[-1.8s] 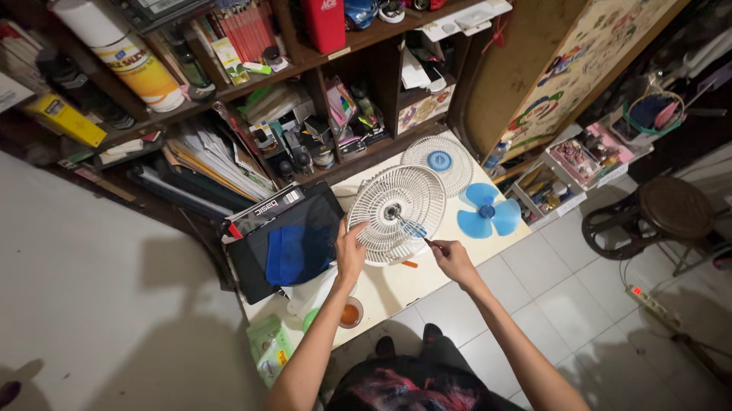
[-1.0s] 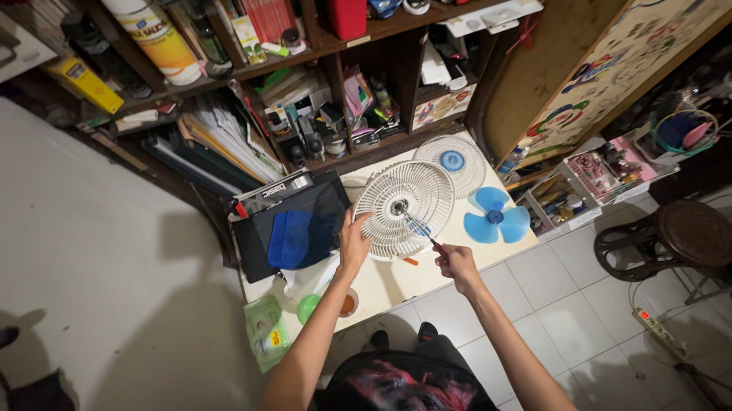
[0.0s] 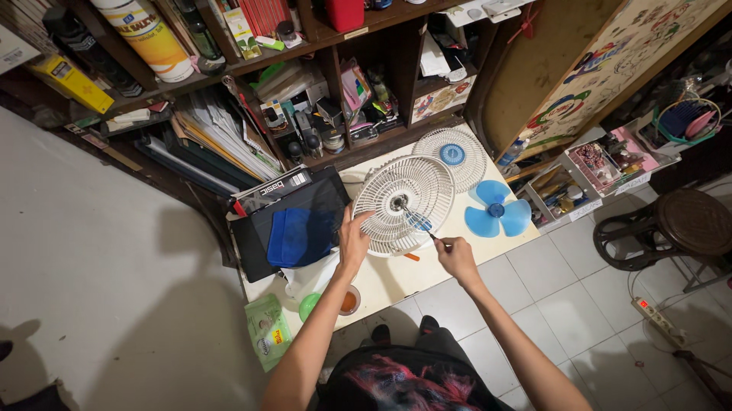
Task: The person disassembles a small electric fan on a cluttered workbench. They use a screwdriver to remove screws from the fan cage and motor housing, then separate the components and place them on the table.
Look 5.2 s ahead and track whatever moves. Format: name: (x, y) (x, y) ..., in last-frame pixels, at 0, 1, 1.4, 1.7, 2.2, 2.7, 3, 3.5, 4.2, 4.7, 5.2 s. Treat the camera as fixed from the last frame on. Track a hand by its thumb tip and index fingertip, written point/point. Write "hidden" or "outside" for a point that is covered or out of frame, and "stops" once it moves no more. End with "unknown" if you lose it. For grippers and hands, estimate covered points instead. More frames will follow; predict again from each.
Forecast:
left hand: (361, 232)/(373, 209) (361, 233)/(368, 206) (361, 231)/(370, 205) (365, 231)/(371, 204) (361, 232)/(371, 205) (364, 232)/(371, 205) (364, 233)/(371, 205) (418, 241)/(417, 242) (433, 235)/(437, 236) (429, 237)/(436, 234) (426, 233)/(434, 234)
right hand: (435, 239)/(436, 240) (436, 246)/(433, 244) (436, 248)/(435, 239) (442, 240)/(430, 247) (441, 247)/(437, 237) (445, 237)/(439, 243) (447, 251)/(438, 234) (448, 239)/(443, 243) (448, 240)/(445, 250) (446, 250)/(440, 236) (444, 256)/(436, 248)

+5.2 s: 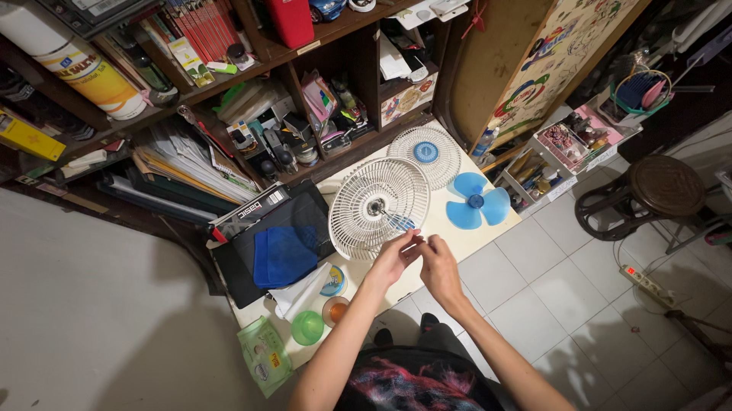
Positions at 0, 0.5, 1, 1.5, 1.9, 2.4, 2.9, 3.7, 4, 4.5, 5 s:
red-handled screwdriver: (412, 234) (410, 233) (410, 236) (411, 249) (401, 260) (403, 264) (401, 263) (402, 264) (403, 262) (404, 266) (413, 276)
left hand: (408, 234)/(416, 233) (410, 237)/(417, 231) (411, 239)/(418, 231) (408, 246)/(417, 238) (400, 258)/(409, 247) (400, 260)/(408, 249) (400, 261)/(408, 249) (400, 261)/(407, 250) (401, 260)/(409, 249) (403, 266)/(411, 254) (413, 275)/(424, 266)
right hand: (427, 255)/(418, 248) (422, 251)/(421, 245) (424, 253)/(427, 246) (433, 246)/(434, 239) (395, 214)/(392, 213) (401, 209)/(399, 218) (393, 212)/(392, 216) (393, 211)/(391, 217) (388, 211)/(386, 217) (394, 217)/(392, 218) (438, 220)/(441, 221)

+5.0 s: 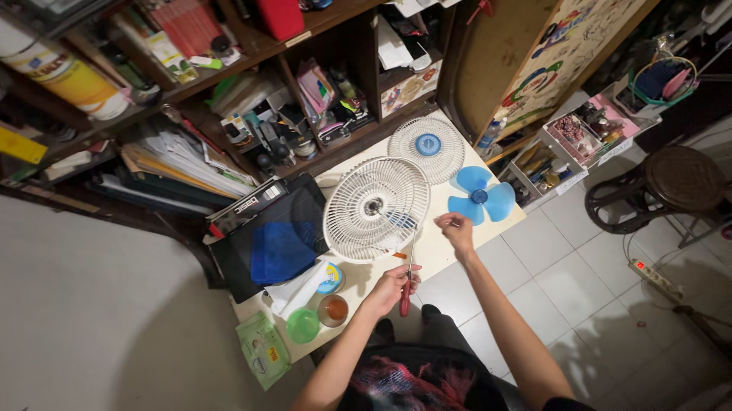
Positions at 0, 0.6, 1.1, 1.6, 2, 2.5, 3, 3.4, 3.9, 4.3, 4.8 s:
red-handled screwdriver: (408, 280) (439, 274) (436, 276) (440, 279) (442, 261) (421, 241) (418, 230) (452, 231) (436, 208) (438, 207) (437, 214)
left hand: (407, 278)/(420, 270) (438, 279)/(448, 268) (436, 277)/(442, 267) (440, 279)/(446, 271) (441, 257)/(447, 258) (423, 248)/(429, 239) (420, 232)/(425, 228) (402, 241)/(402, 236) (347, 208)/(332, 195) (334, 195)/(333, 187) (334, 187)/(330, 180)
right hand: (437, 220)/(440, 222) (465, 221)/(466, 221) (451, 226)/(452, 224) (458, 234)/(464, 222) (469, 253)/(455, 260) (437, 255)/(430, 259) (428, 241)/(424, 237) (448, 235)/(450, 232) (422, 217)/(425, 219) (423, 218)/(428, 226) (421, 224)/(422, 227)

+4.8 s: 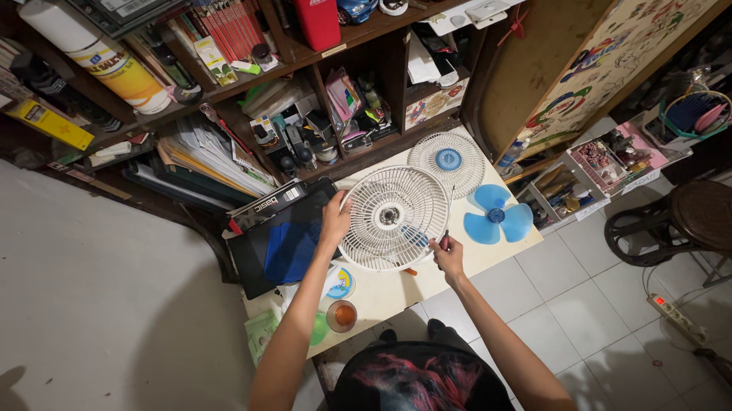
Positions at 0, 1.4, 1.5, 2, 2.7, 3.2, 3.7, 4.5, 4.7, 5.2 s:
red-handled screwdriver: (447, 232) (488, 246) (503, 248) (587, 247) (520, 160) (468, 170) (451, 178) (431, 242) (430, 241) (423, 240)
white rear fan cage: (393, 218) (425, 241) (438, 244) (498, 246) (461, 163) (414, 171) (398, 180) stops
left hand: (349, 198)/(346, 190) (387, 241)/(383, 230) (397, 248)/(394, 235) (442, 259)/(436, 244) (439, 258)/(438, 254) (418, 263)/(417, 261) (407, 263)/(407, 262) (387, 190)/(371, 180) (385, 195)/(372, 187) (370, 203)/(357, 203)
right hand: (431, 240)/(432, 243) (472, 253)/(476, 264) (490, 252)/(497, 267) (570, 250)/(573, 263) (510, 170)/(514, 173) (458, 174)/(461, 178) (445, 187)/(446, 187) (431, 254)/(430, 248) (429, 254)/(431, 245) (424, 252)/(425, 242)

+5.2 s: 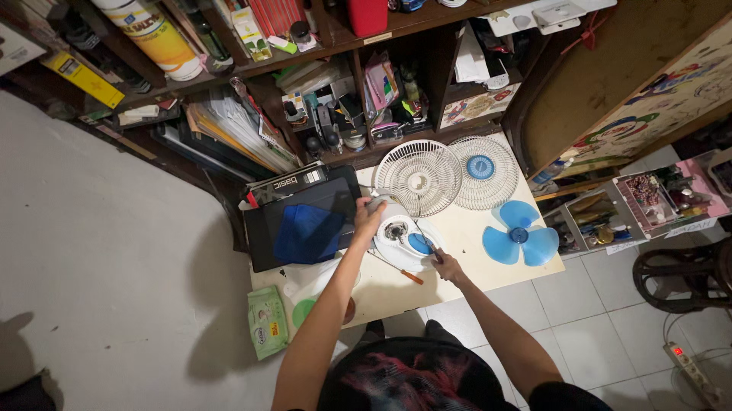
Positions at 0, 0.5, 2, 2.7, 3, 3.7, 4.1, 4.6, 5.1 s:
red-handled screwdriver: (432, 248) (458, 283) (415, 272) (416, 266) (415, 263) (414, 261) (422, 262) stops
left hand: (384, 203)/(371, 199) (365, 239)/(362, 232) (415, 273)/(423, 266) (415, 269)/(423, 261) (409, 264)/(421, 262) (411, 266)/(413, 270) (364, 251)/(389, 208) (377, 248)/(394, 215) (373, 248)/(393, 212)
right hand: (431, 260)/(434, 250) (464, 291)/(456, 293) (425, 293)/(421, 279) (424, 286)/(422, 274) (423, 279)/(421, 269) (422, 272)/(421, 265) (428, 270)/(426, 262) (422, 267)/(420, 257) (431, 268)/(439, 250)

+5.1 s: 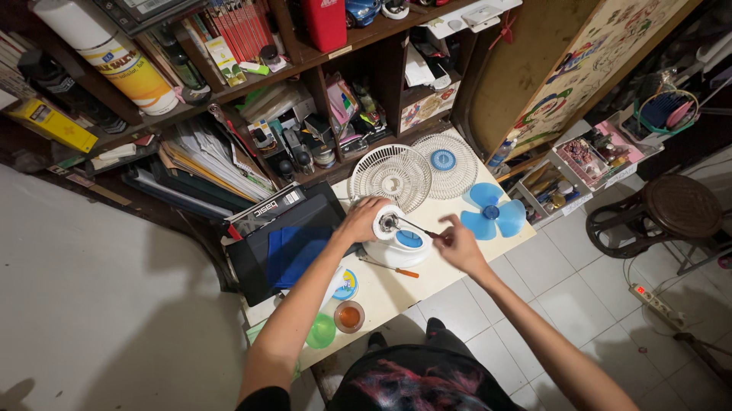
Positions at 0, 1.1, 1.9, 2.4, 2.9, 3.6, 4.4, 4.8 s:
right hand: (437, 239)/(439, 223) (434, 244)/(430, 238) (438, 244)/(432, 237) (441, 238)/(440, 236) (442, 245)/(445, 232) (443, 246)/(450, 232) stops

